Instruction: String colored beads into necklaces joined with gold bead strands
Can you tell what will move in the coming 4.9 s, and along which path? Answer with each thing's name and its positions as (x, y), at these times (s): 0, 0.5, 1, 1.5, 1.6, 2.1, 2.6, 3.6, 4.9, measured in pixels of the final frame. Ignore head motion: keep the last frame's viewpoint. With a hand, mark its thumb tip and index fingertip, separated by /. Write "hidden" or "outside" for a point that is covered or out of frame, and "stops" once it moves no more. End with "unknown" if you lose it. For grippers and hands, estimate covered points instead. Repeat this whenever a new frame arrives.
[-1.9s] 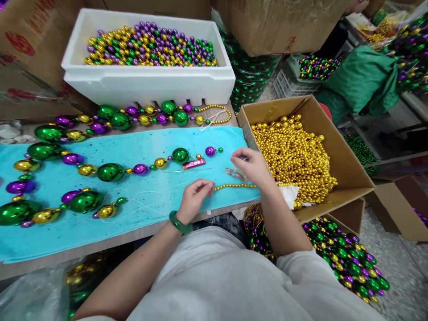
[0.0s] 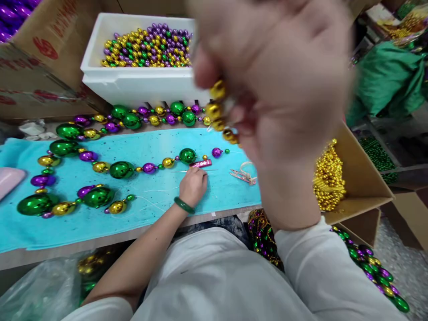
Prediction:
small gold bead strand: (217, 114) (244, 175) (244, 175) (245, 175) (246, 175) (250, 176) (230, 179) (255, 178) (248, 175)
left hand: (205, 175)/(208, 177) (199, 167)/(198, 167) (199, 165)/(200, 165) (202, 165)/(202, 166) (203, 166)/(203, 167) (214, 171)/(214, 172) (216, 171)/(218, 171) (224, 173)/(222, 175) (209, 167)/(210, 169)

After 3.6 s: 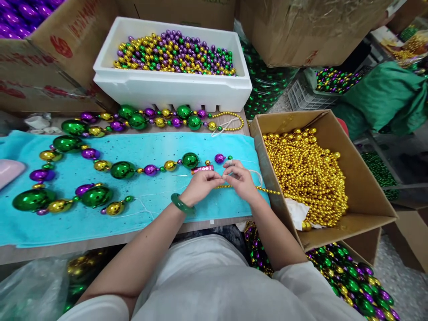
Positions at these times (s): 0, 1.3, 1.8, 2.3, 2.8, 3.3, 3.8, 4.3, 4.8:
small gold bead strand: (258, 188) (251, 184) (252, 184) (251, 184) (233, 188) (240, 185) (231, 184) (216, 192) (213, 188)
left hand: (226, 181)/(224, 183) (211, 174)/(212, 176) (215, 175)/(214, 174) (214, 175)/(214, 174) (218, 179)/(214, 183) (198, 179)/(197, 179) (174, 175)/(171, 177) (167, 194)/(164, 193) (149, 190)/(147, 195)
right hand: (223, 176)/(223, 178) (217, 177)/(218, 180) (215, 178)/(217, 179) (216, 177)/(215, 175) (234, 165)/(234, 167) (285, 181)/(276, 178) (303, 185)/(298, 181) (259, 182)/(254, 176) (264, 183)/(262, 186)

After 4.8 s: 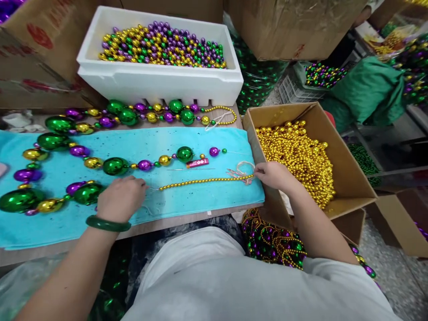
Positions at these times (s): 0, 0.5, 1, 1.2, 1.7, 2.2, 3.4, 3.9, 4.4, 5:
small gold bead strand: (209, 180) (200, 181) (192, 183) (190, 183) (184, 184) (200, 180) (193, 188) (193, 191) (196, 191) (197, 190)
left hand: (145, 184)/(143, 190) (254, 175)/(256, 177) (245, 177)/(245, 183) (235, 179)/(236, 183) (225, 173)/(224, 179) (157, 182)/(165, 177) (135, 197)/(135, 199) (138, 197)/(140, 197) (136, 200)/(140, 199) (129, 205)/(134, 201)
right hand: (258, 173)/(256, 176) (253, 176)/(250, 180) (308, 156)/(305, 154) (332, 158)/(328, 153) (252, 167)/(247, 163) (239, 177)/(239, 179) (243, 184)/(242, 185) (246, 185)/(244, 185) (246, 187)/(248, 184) (246, 187)/(248, 184)

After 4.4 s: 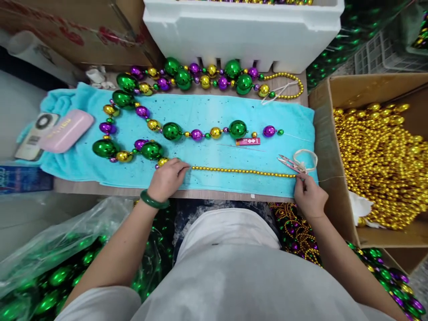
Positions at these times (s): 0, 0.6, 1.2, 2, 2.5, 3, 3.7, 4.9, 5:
small gold bead strand: (242, 171) (243, 171) (244, 172) (244, 171) (245, 171) (247, 171) (251, 172) (247, 172) (244, 172)
left hand: (188, 167)/(189, 167) (182, 171)/(185, 168) (185, 174)/(191, 166) (189, 172)/(192, 168) (188, 169)/(193, 167) (192, 170)/(196, 166) (201, 172)/(204, 164) (192, 169)/(196, 162) (183, 171)/(188, 163)

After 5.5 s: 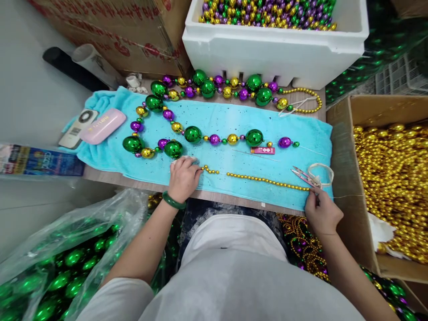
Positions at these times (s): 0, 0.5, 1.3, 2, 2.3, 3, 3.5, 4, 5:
left hand: (201, 171)/(201, 171) (195, 168)/(196, 168) (193, 164)/(195, 164) (197, 168)/(200, 162) (202, 169)/(204, 166) (216, 173)/(218, 167) (211, 171)/(212, 162) (218, 173)/(221, 164) (231, 176)/(233, 171)

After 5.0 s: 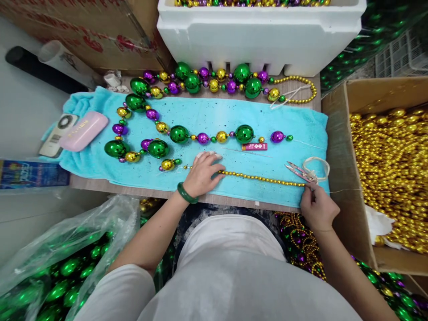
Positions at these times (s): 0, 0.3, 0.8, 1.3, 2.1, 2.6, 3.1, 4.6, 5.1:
small gold bead strand: (249, 177) (247, 176) (246, 176) (246, 176) (255, 177) (248, 176) (254, 177) (244, 175) (230, 175)
left hand: (223, 176)/(225, 171) (221, 175)/(225, 169) (229, 177)/(230, 172) (237, 178)/(239, 171) (245, 178)/(245, 175) (252, 179)/(253, 175) (259, 181)/(259, 177) (297, 186)/(294, 185) (301, 175)/(294, 177)
right hand: (307, 188)/(308, 184) (307, 188)/(306, 185) (307, 189)/(304, 184) (307, 189)/(304, 184) (308, 189)/(303, 185) (307, 189)/(302, 184) (307, 190)/(302, 184) (305, 191)/(301, 185) (303, 185)/(296, 183)

